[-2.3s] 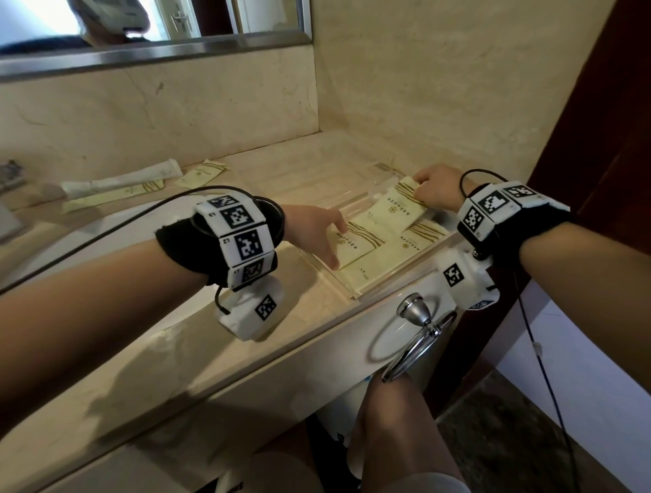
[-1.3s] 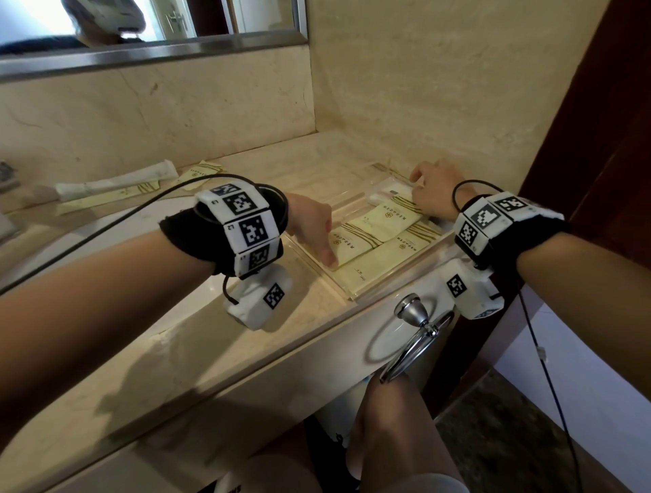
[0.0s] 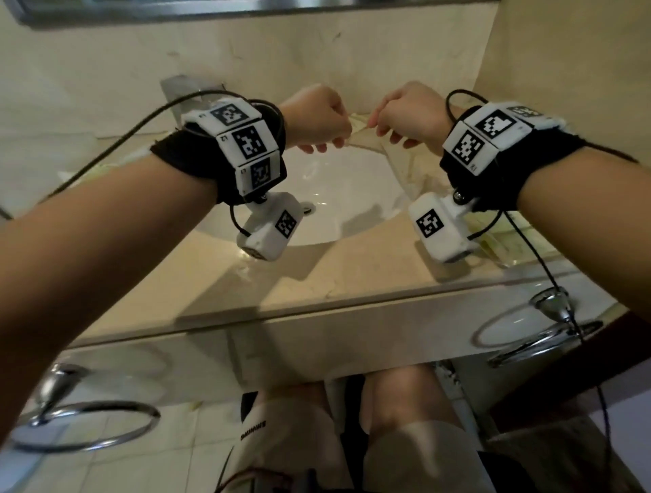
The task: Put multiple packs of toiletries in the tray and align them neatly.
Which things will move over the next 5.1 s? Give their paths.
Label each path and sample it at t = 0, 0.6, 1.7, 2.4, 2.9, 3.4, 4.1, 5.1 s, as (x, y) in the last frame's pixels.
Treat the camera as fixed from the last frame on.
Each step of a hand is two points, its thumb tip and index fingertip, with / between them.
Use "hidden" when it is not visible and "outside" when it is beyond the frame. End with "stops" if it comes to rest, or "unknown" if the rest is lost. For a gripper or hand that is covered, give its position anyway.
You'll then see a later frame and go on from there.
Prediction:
small yellow toiletry packet: hidden hidden (85, 244) (84, 234) (62, 175) (149, 128) (281, 110) (483, 143)
small yellow toiletry packet: hidden (104, 272) (104, 272) (91, 262) (133, 214) (225, 147) (337, 121) (565, 130)
left hand: (346, 128)/(350, 132) (228, 140)/(234, 147) (92, 258)/(78, 219) (72, 233)/(75, 239) (55, 186)/(75, 185) (149, 150)/(166, 131) (277, 130)/(289, 110) (468, 158)/(474, 155)
right hand: (375, 121)/(365, 126) (272, 135)/(271, 143) (133, 276)/(136, 256) (123, 254)/(130, 249) (154, 211)/(160, 220) (247, 163)/(230, 154) (357, 131)/(345, 123) (590, 133)/(576, 129)

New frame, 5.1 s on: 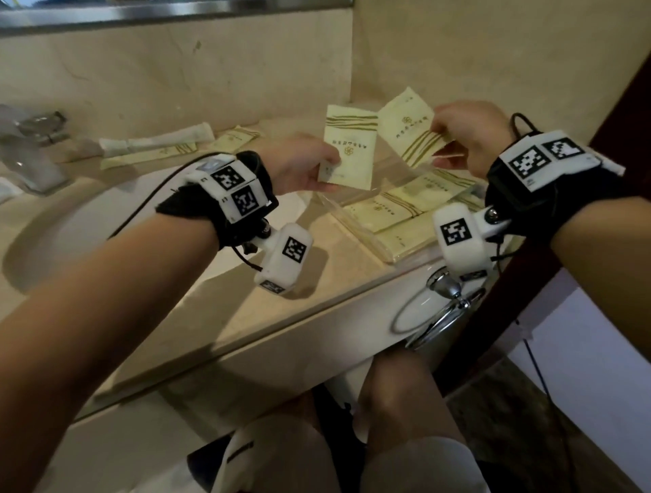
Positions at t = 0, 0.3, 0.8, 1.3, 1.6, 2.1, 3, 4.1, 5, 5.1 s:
small yellow toiletry packet: (349, 146) (372, 172) (375, 169) (381, 195) (379, 200) (379, 215) (389, 213) stops
small yellow toiletry packet: (412, 127) (446, 130) (436, 175) (415, 234) (414, 247) (438, 206) (452, 160) (450, 175) (430, 194) (431, 195)
left hand: (340, 162)/(345, 159) (351, 177)/(356, 178) (347, 166)/(358, 172) (360, 189)/(373, 194) (359, 191)/(366, 191) (392, 217)/(401, 186) (386, 213)/(388, 203) (398, 219)/(385, 182) (392, 230)/(386, 185) (391, 230)/(385, 186)
right hand: (433, 127)/(422, 124) (471, 133)/(455, 132) (418, 165)/(405, 174) (395, 223)/(374, 237) (401, 232)/(373, 245) (423, 194)/(407, 208) (461, 147)/(447, 149) (459, 145)/(443, 159) (454, 211)/(408, 175) (458, 214)/(407, 174)

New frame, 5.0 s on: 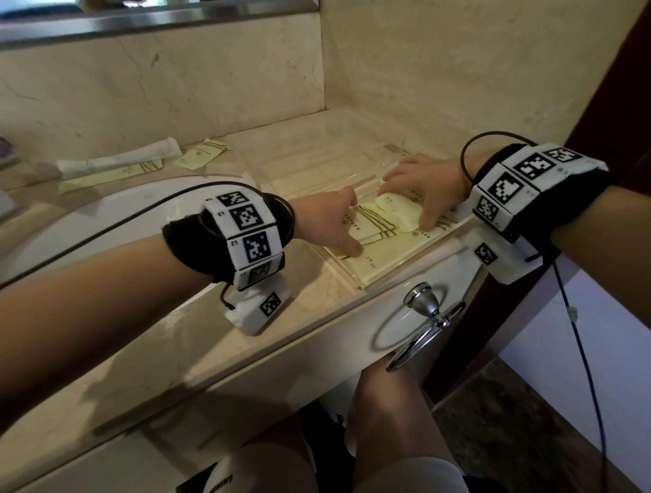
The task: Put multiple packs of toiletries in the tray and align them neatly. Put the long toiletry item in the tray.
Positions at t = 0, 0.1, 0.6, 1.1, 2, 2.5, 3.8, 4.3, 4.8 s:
small yellow toiletry packet: (401, 210) (401, 211) (395, 212) (386, 211) (388, 204) stops
small yellow toiletry packet: (201, 155) (201, 155) (201, 155) (201, 155) (201, 155) (201, 155) (201, 155) (201, 155) (214, 148)
left hand: (363, 250)/(357, 201) (362, 250)/(356, 201) (364, 252)/(354, 207) (362, 251)/(356, 202) (355, 252)/(347, 193) (336, 231)/(328, 179) unknown
right hand: (427, 226)/(379, 188) (431, 228)/(379, 187) (430, 224)/(376, 193) (423, 219)/(375, 194) (420, 197)/(373, 167) (365, 148)/(331, 119) unknown

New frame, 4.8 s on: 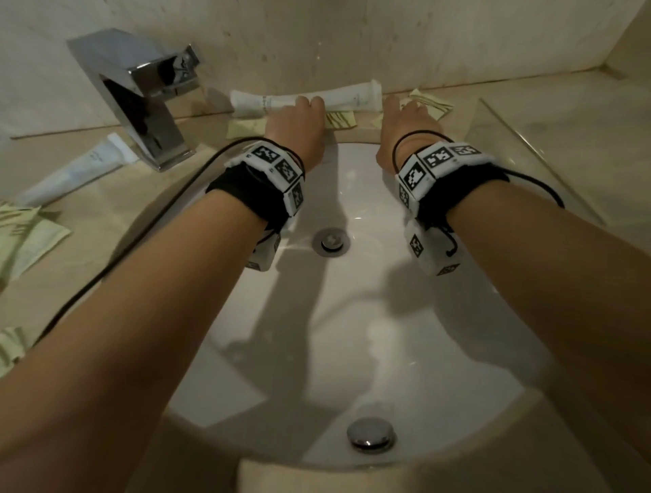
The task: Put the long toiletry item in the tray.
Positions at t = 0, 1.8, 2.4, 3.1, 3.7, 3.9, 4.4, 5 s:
long yellow toiletry packet: (292, 124) (411, 11) outside hidden hidden hidden outside outside
small yellow toiletry packet: (419, 106) (502, 79) outside outside hidden outside outside outside
left hand: (313, 131)/(311, 110) outside outside outside outside outside outside outside
right hand: (385, 152)/(394, 107) outside outside outside outside outside outside outside

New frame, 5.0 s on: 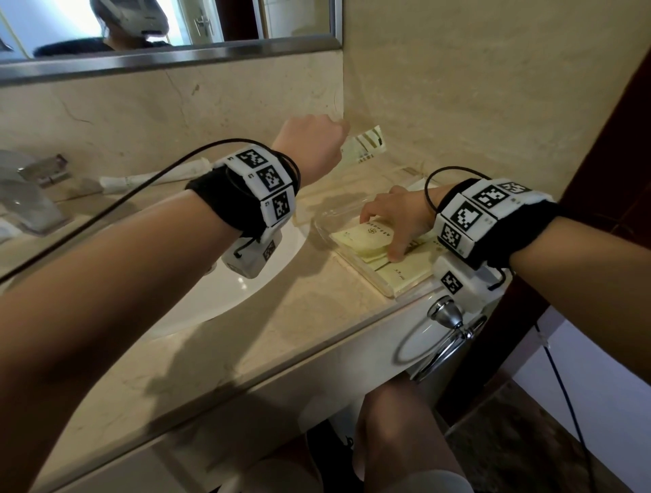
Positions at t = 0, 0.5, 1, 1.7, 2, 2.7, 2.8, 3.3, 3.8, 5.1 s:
long yellow toiletry packet: (345, 151) (364, 142) (409, 162) (428, 192) (431, 217) (433, 249) (428, 251) (425, 260) (425, 260) hidden
small yellow toiletry packet: (366, 238) (381, 247) (381, 247) (381, 247) (381, 247) (381, 247) (381, 247) (381, 247) (381, 247) hidden
left hand: (329, 136)/(327, 135) (345, 133)/(338, 134) (400, 152)/(384, 153) (390, 200)/(400, 200) (390, 221)/(401, 217) (395, 257)/(402, 248) (401, 246)/(404, 243) (403, 240)/(409, 240) (399, 248)/(404, 249) (260, 236)/(268, 241)
right hand: (390, 258)/(360, 218) (373, 154)/(365, 163) (438, 150)/(428, 154) (472, 164)/(465, 165) (479, 183)/(477, 184) (470, 208)/(466, 204) (474, 214)/(464, 211) (474, 220)/(462, 222) (484, 224)/(457, 219) (294, 209)/(284, 212)

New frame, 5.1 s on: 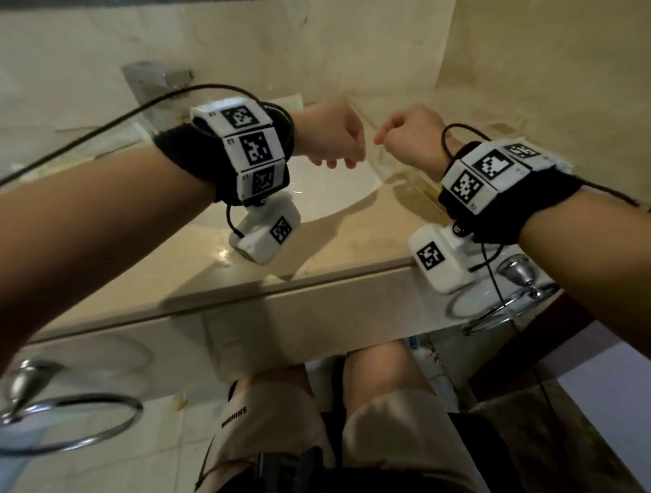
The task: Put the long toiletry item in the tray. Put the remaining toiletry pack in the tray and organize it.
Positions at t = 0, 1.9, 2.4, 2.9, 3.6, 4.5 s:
long yellow toiletry packet: hidden (39, 188) (38, 186) (36, 172) outside (161, 53)
small yellow toiletry packet: hidden (54, 234) (56, 227) (54, 228) (103, 150) (208, 91)
right hand: (396, 133)/(382, 139) (86, 237)/(74, 223) (76, 215)/(78, 210) (111, 215)/(114, 208) (129, 154)/(134, 163) (248, 123)/(223, 112)

